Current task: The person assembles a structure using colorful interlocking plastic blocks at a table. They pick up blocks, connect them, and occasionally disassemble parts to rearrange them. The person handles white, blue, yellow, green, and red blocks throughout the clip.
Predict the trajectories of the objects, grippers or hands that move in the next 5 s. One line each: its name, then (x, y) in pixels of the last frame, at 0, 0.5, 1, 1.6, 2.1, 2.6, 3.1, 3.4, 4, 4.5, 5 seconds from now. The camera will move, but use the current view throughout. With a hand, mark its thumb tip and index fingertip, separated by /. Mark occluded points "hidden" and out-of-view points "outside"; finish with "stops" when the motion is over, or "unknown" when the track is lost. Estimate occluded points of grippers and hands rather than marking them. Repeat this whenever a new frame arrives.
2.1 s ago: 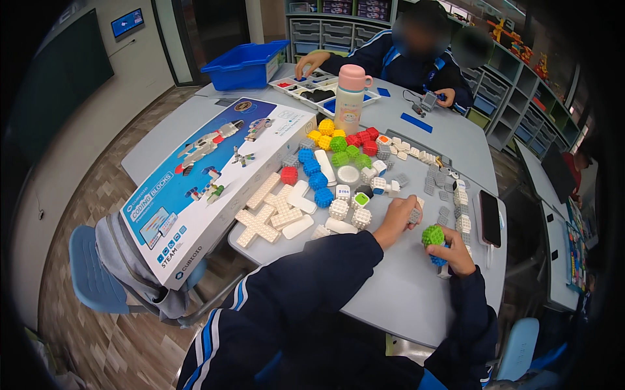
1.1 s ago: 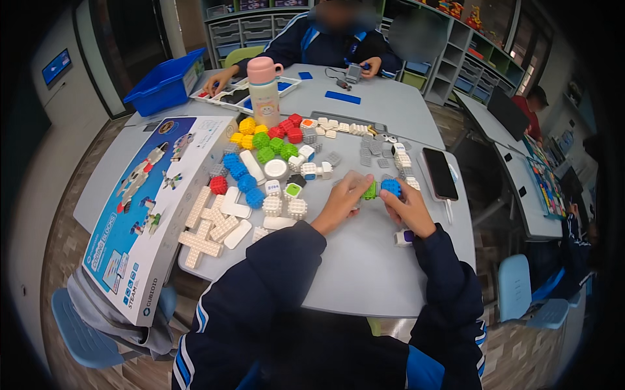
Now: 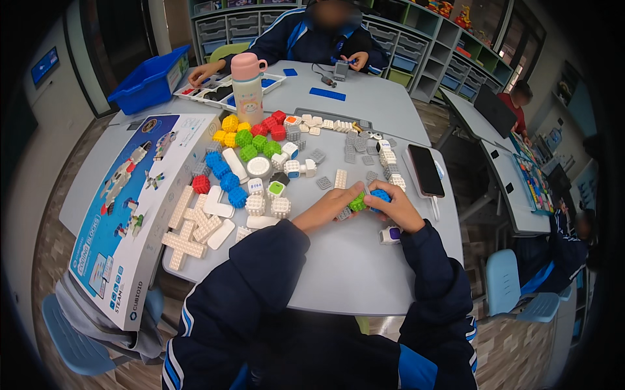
green studded cube: (357, 202) (353, 192) (348, 177) (345, 177) (350, 182) (342, 180) (316, 165) (326, 170) (337, 174) (253, 140) (243, 140)
blue studded cube: (380, 198) (384, 202) (382, 204) (375, 204) (369, 210) (352, 215) (363, 208) (384, 194) (377, 209) (380, 209) (374, 199)
small white studded block: (344, 213) (340, 205) (344, 195) (352, 194) (354, 203) (333, 196) (311, 189) (320, 193) (330, 199) hidden hidden
left hand: (359, 182)/(358, 212) (351, 173)/(355, 203) (339, 161)/(355, 182) (343, 171)/(352, 171) (356, 180)/(359, 179) (349, 174)/(350, 185) (316, 152)/(324, 167) (324, 156)/(337, 172) (336, 160)/(347, 172) (264, 147)/(240, 135) (280, 131)/(274, 128)
right hand: (364, 198)/(367, 202) (379, 185)/(371, 203) (374, 184)/(365, 190) (358, 203)/(368, 190) (356, 215)/(363, 195) (337, 220)/(347, 203) (349, 212)/(360, 201) (368, 192)/(377, 185) (362, 203)/(362, 194) (363, 204)/(364, 197) (374, 180)/(356, 188)

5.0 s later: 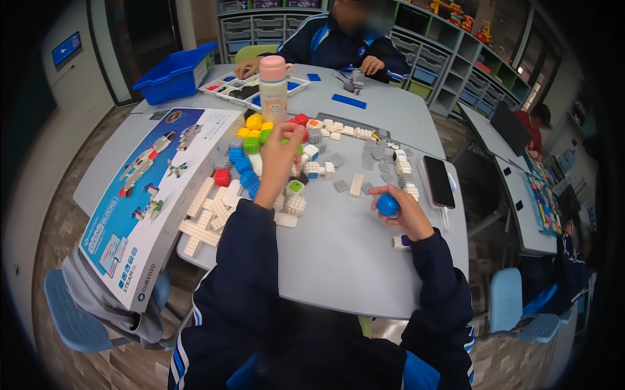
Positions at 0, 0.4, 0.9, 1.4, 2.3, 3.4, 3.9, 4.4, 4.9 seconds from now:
blue studded cube: (388, 205) (380, 201) (334, 222) (239, 165) (245, 165) stops
cream rectangular studded plate: (356, 184) (356, 184) (356, 184) (356, 184) hidden (354, 186) (219, 201) (218, 176) (213, 189)
left hand: (304, 133)/(298, 129) (374, 198)/(369, 186) (285, 238)/(264, 212) (285, 242)/(262, 209) (262, 238)/(258, 223) (273, 248)/(272, 231) (286, 252)/(279, 233) stops
right hand: (389, 186)/(371, 193) (386, 192)/(372, 189) (331, 234)/(330, 213) (236, 172)/(237, 154) (329, 182)/(318, 171) (355, 195)/(361, 177) (236, 211)/(224, 189) (249, 185)/(211, 161) (226, 189)/(215, 181)

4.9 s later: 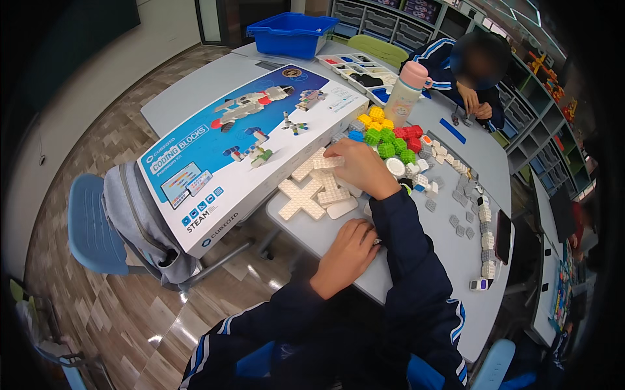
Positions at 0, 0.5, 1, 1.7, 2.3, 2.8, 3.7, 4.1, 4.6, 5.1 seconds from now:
white and gray block chain with purple end: (487, 241) (487, 241) (487, 241) (471, 245) (456, 248) (423, 270) (424, 290) (425, 273) (421, 278) (416, 275)
white cube with black circle: hidden hidden (487, 204) (488, 214) (483, 200) (460, 228) (464, 232) (473, 236) stops
white studded cube: hidden hidden hidden hidden (477, 216) (450, 246) (452, 270) (452, 247) (450, 252) (447, 250)
gray studded cube: hidden hidden hidden hidden hidden (438, 258) (438, 279) (439, 260) stops
left hand: (376, 248)/(376, 232) (372, 246)/(374, 229) (375, 243)/(380, 222) (424, 278)/(434, 264) (457, 212)/(456, 217) (463, 232)/(457, 252) (461, 257)/(454, 275) (461, 236)/(459, 256) (464, 266)/(455, 271) (458, 265)/(449, 269)
right hand: (341, 167)/(331, 154) (370, 210)/(362, 189) (474, 301)/(486, 279) (453, 276)/(458, 258) (461, 231)/(468, 236) (470, 224)/(459, 241) (474, 221)/(467, 236) (467, 232)/(471, 241) (455, 236)/(443, 251) (453, 235)/(444, 252)

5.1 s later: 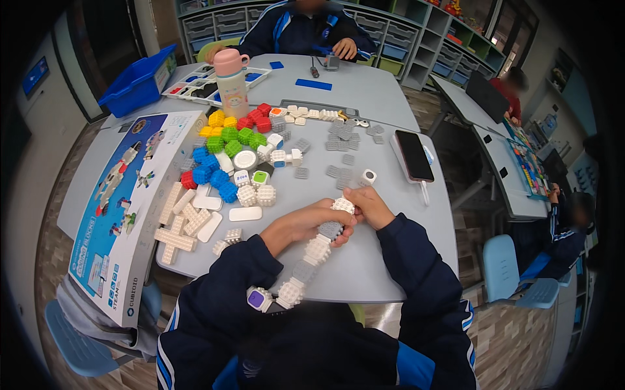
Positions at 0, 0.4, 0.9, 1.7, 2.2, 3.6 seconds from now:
white and gray block chain with purple end: (317, 251) (321, 247) (324, 247) (328, 251) (328, 250) (336, 243)
white studded cube: (343, 208) (343, 203) (344, 199) (362, 186) (367, 181) (323, 193)
gray studded cube: (330, 230) (332, 225) (335, 226) (348, 211) (348, 205) (369, 182)
white studded cube: hidden hidden hidden (337, 234) (337, 233) (358, 205)
left hand: (357, 218)/(350, 227) (359, 214)/(357, 217) (356, 218)/(356, 213) (361, 209)/(361, 219) (362, 218)/(362, 214) (365, 211)/(365, 219)
right hand: (344, 188)/(345, 209) (365, 172)/(350, 187) (340, 201)/(342, 198) (355, 179)/(357, 195) (356, 183)/(364, 192) (355, 183)/(360, 187)

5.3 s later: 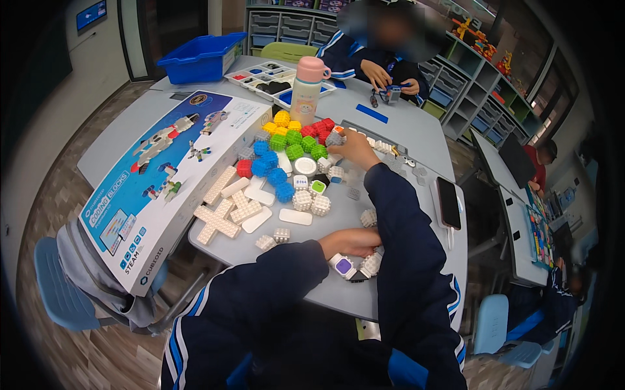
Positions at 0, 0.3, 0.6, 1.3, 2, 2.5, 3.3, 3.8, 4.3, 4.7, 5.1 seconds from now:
white and gray block chain with purple end: (369, 264) (375, 261) (375, 263) (372, 268) (371, 254) (368, 253) (371, 251) (372, 247) (371, 247) (377, 249) (384, 239)
white studded cube: hidden (396, 225) (398, 234) (422, 225) (402, 231) (399, 230) (403, 229) (414, 224) (398, 204) (405, 205) (412, 206)
left hand: (398, 233)/(400, 238) (405, 235)/(404, 243) (405, 248)/(405, 249) (398, 259)/(396, 260) (399, 231)/(395, 243) (394, 228)/(390, 242) (401, 227)/(395, 240) (399, 212)/(395, 230) (399, 212)/(394, 231) (393, 228)/(390, 225) (399, 217)/(401, 216)
right hand: (328, 151)/(343, 137) (373, 184)/(375, 183) (395, 229)/(405, 229) (422, 207)/(417, 230) (404, 215)/(398, 232) (401, 216)/(395, 232) (407, 214)/(399, 227) (422, 213)/(407, 220) (399, 205)/(399, 207) (383, 163)/(385, 166) (414, 187)/(400, 196)

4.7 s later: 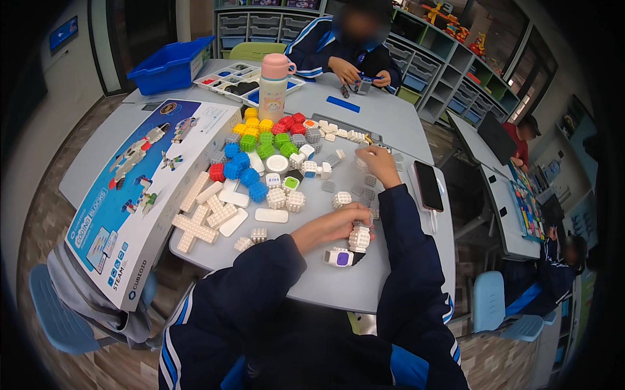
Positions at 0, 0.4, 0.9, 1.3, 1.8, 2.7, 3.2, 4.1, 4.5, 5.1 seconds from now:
white and gray block chain with purple end: (358, 239) (365, 229) (365, 236) (366, 240) (366, 239) (363, 220) (354, 225) (357, 227) (356, 218) (354, 238)
white studded cube: (382, 192) (389, 193) (377, 183) (325, 191) (290, 208) stops
white studded cube: (295, 201) (295, 201) (295, 201) (295, 201) (295, 201) (388, 194) (377, 209) (375, 212) (370, 196) (312, 170)
left hand: (372, 217)/(370, 213) (377, 205)/(380, 203) (380, 208)/(379, 215) (379, 213)/(384, 222) (378, 215)/(384, 224) (371, 193)/(379, 196) (372, 204)/(370, 201) (376, 206)/(378, 207) (367, 190)/(370, 193) (359, 193)/(363, 198)
right hand: (357, 153)/(360, 156) (390, 174)/(377, 183) (385, 173)/(372, 172) (321, 200)/(323, 184) (337, 203)/(349, 198) (392, 193)/(393, 186) (375, 221)/(389, 211) (345, 142)/(348, 143) (372, 196)/(368, 185) (321, 184)/(313, 163)

